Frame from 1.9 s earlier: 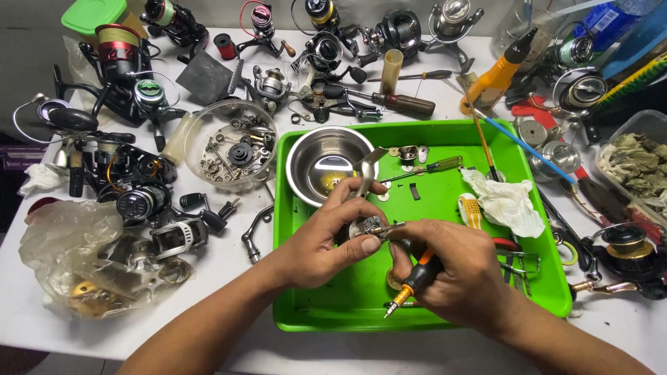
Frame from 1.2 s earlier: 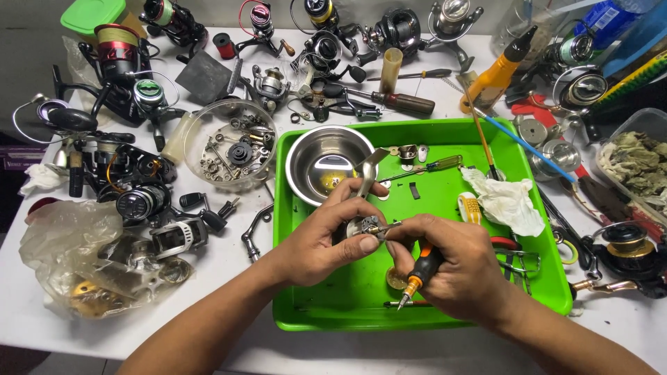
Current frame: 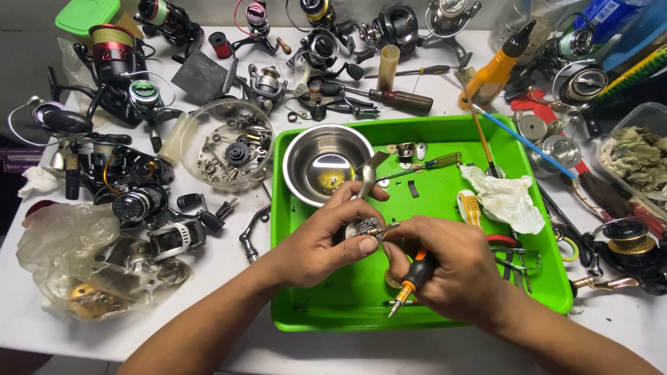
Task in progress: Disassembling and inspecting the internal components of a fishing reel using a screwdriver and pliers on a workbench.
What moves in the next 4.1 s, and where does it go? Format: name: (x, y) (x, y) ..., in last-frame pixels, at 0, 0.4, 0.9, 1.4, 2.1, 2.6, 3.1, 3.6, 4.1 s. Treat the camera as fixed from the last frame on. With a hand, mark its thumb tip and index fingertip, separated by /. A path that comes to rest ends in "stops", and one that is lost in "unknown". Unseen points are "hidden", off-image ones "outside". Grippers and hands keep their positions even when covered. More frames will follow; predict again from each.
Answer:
left hand: (373, 242)/(384, 230) (371, 242)/(386, 231) (368, 238)/(387, 232) (364, 231)/(386, 234) (365, 234)/(385, 238) (368, 234)/(388, 239) (369, 235)/(385, 238) (368, 234)/(387, 234) (369, 240)/(383, 235)

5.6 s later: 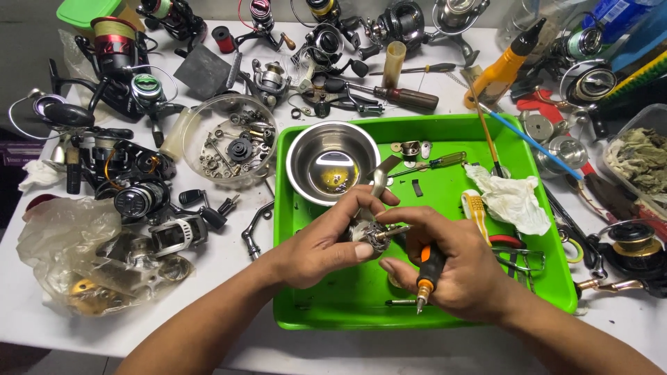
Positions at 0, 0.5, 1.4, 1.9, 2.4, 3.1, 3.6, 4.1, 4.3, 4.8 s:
silver fishing reel body: (365, 229) (364, 240) (368, 238) (363, 230) (338, 213) (356, 226) (361, 229) stops
orange and black screwdriver: (429, 271) (436, 274) (439, 274) (463, 267) (392, 286) (421, 303) (405, 302) stops
flat metal retaining ring: hidden hidden (385, 246) (409, 238) (369, 259) hidden hidden hidden hidden hidden
gray cylindrical clutch housing: hidden hidden hidden hidden (344, 220) (370, 233) (376, 235) stops
left hand: (368, 249)/(384, 220) (371, 265)/(391, 228) (373, 265)/(391, 232) (370, 259)/(385, 228) (344, 245)/(355, 207) (370, 250)/(377, 215) (372, 249)/(381, 216) (376, 247)/(381, 214) stops
right hand: (382, 265)/(378, 223) (390, 270)/(379, 239) (396, 270)/(387, 234) (416, 258)/(415, 217) (377, 278)/(366, 249) (392, 266)/(391, 244) stops

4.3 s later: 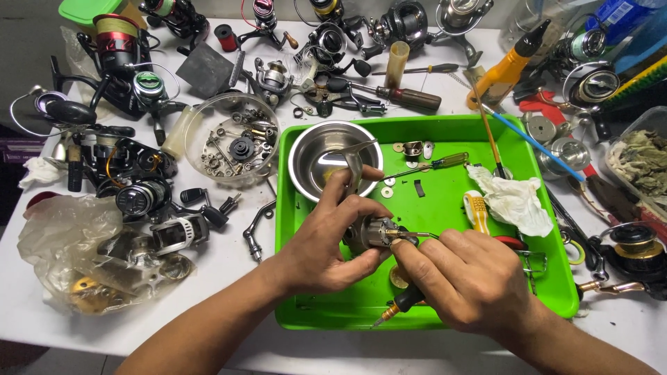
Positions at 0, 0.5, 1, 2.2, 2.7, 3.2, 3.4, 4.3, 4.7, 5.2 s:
silver fishing reel body: (365, 229) (365, 229) (365, 233) (374, 246) (373, 246) (371, 250) (372, 255) (372, 264) (358, 213) (325, 182)
orange and black screwdriver: (409, 298) (409, 298) (417, 314) (438, 275) (459, 262) (435, 293) (433, 299) (433, 308) (467, 258) (402, 241)
gray cylindrical clutch housing: (380, 233) (381, 233) (378, 240) (379, 247) (379, 255) (380, 259) (378, 262) (379, 271) (344, 220) (303, 160)
left hand: (380, 249)/(387, 214) (381, 250)/(386, 215) (381, 259)/(388, 225) (382, 267)/(402, 243) (376, 272)/(397, 248) (380, 273)/(395, 242) (380, 280)/(397, 251) (380, 304)/(394, 266) (380, 238)/(383, 212) (299, 164)/(328, 159)
right hand: (397, 270)/(399, 244) (401, 269)/(400, 244) (398, 277)/(394, 253) (400, 247)/(396, 235) (420, 226)/(420, 210) (407, 264)/(399, 245) (413, 274)/(397, 247) (409, 278)/(398, 261) (421, 245)/(430, 212) (386, 255)/(381, 243)

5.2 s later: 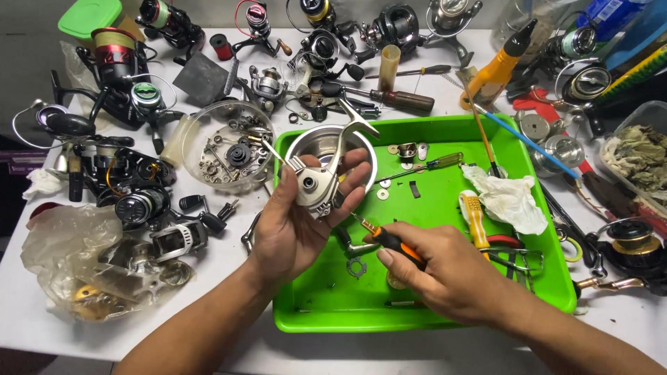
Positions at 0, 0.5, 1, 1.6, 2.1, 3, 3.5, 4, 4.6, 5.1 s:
orange and black screwdriver: (396, 244) (391, 251) (387, 256) (391, 257) (391, 242) (395, 228) (416, 211) (407, 209) stops
left hand: (291, 170)/(319, 165) (294, 174)/(325, 172) (296, 178)/(326, 173) (297, 180)/(330, 173) (304, 190)/(327, 172) (298, 184)/(321, 167) (297, 179)/(316, 165) (298, 183)/(313, 167) (303, 187)/(317, 170) (302, 187)/(317, 169)
right hand: (380, 258)/(376, 246) (382, 260)/(353, 258) (386, 256)/(355, 275) (389, 253)/(357, 275) (388, 245)/(359, 253) (377, 239)/(380, 196) (410, 217)/(419, 181) (427, 193)/(408, 181) (436, 184)/(406, 185) (422, 204)/(412, 176)

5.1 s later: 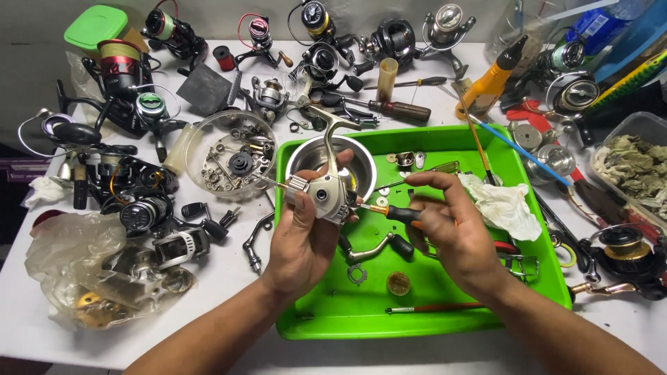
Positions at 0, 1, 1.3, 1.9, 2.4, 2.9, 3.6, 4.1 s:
silver fishing reel body: (327, 195) (328, 195) (328, 194) (326, 194) (340, 210) (345, 212) (368, 249) (378, 256)
orange and black screwdriver: (404, 216) (402, 215) (403, 216) (412, 218) (463, 214) (425, 236) (468, 240) (411, 275)
gray cylindrical clutch housing: (297, 184) (298, 184) (298, 184) (297, 182) (312, 197) (319, 203) (366, 249) (379, 261)
left hand: (304, 194)/(319, 176) (305, 195)/(319, 177) (305, 194)/(319, 178) (301, 189)/(316, 176) (317, 211)/(341, 190) (334, 218)/(347, 194) (388, 270)/(381, 242) (385, 277)/(389, 244)
right hand: (420, 210)/(410, 183) (419, 214)/(411, 185) (419, 215)/(413, 182) (417, 227)/(418, 184) (461, 204)/(451, 203) (390, 240)/(391, 244) (442, 231)/(466, 241) (399, 266)/(396, 249)

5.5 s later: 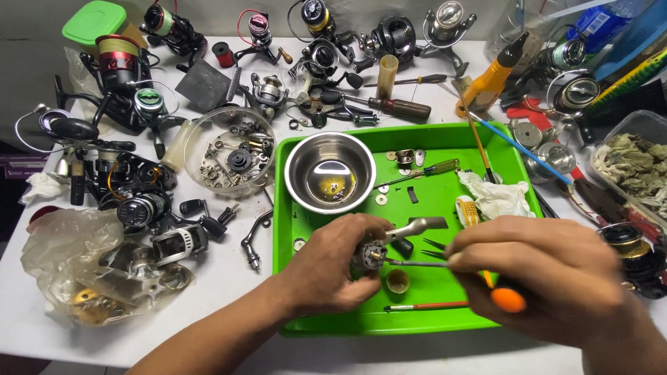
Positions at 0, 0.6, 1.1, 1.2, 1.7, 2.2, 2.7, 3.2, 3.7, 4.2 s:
silver fishing reel body: (372, 253) (349, 241) (362, 241) (361, 234) (363, 231) (364, 230) (364, 230) (363, 230) (360, 227) (352, 233)
orange and black screwdriver: (497, 293) (452, 193) (433, 204) (444, 223) (413, 275) (406, 277) (407, 279) (405, 278) (421, 279) (439, 241)
gray cylindrical clutch housing: (373, 255) (349, 249) (367, 250) (368, 240) (377, 235) (379, 234) (379, 233) (382, 234) (400, 226) (417, 198)
left hand: (372, 276)/(385, 234) (374, 257)/(374, 229) (376, 268)/(383, 228) (379, 260)/(383, 218) (390, 258)/(387, 217) (382, 251)/(385, 213) (384, 251)/(383, 211) (382, 251)/(384, 212) (382, 245)/(380, 207) (362, 255)/(373, 223)
right hand: (459, 271)/(456, 268) (423, 204)/(424, 200) (409, 207)/(412, 196) (410, 220)/(411, 209) (404, 263)/(395, 240) (399, 262)/(391, 245) (404, 263)/(398, 245) (396, 265)/(395, 249) (406, 254)/(406, 241) (428, 223)/(430, 219)

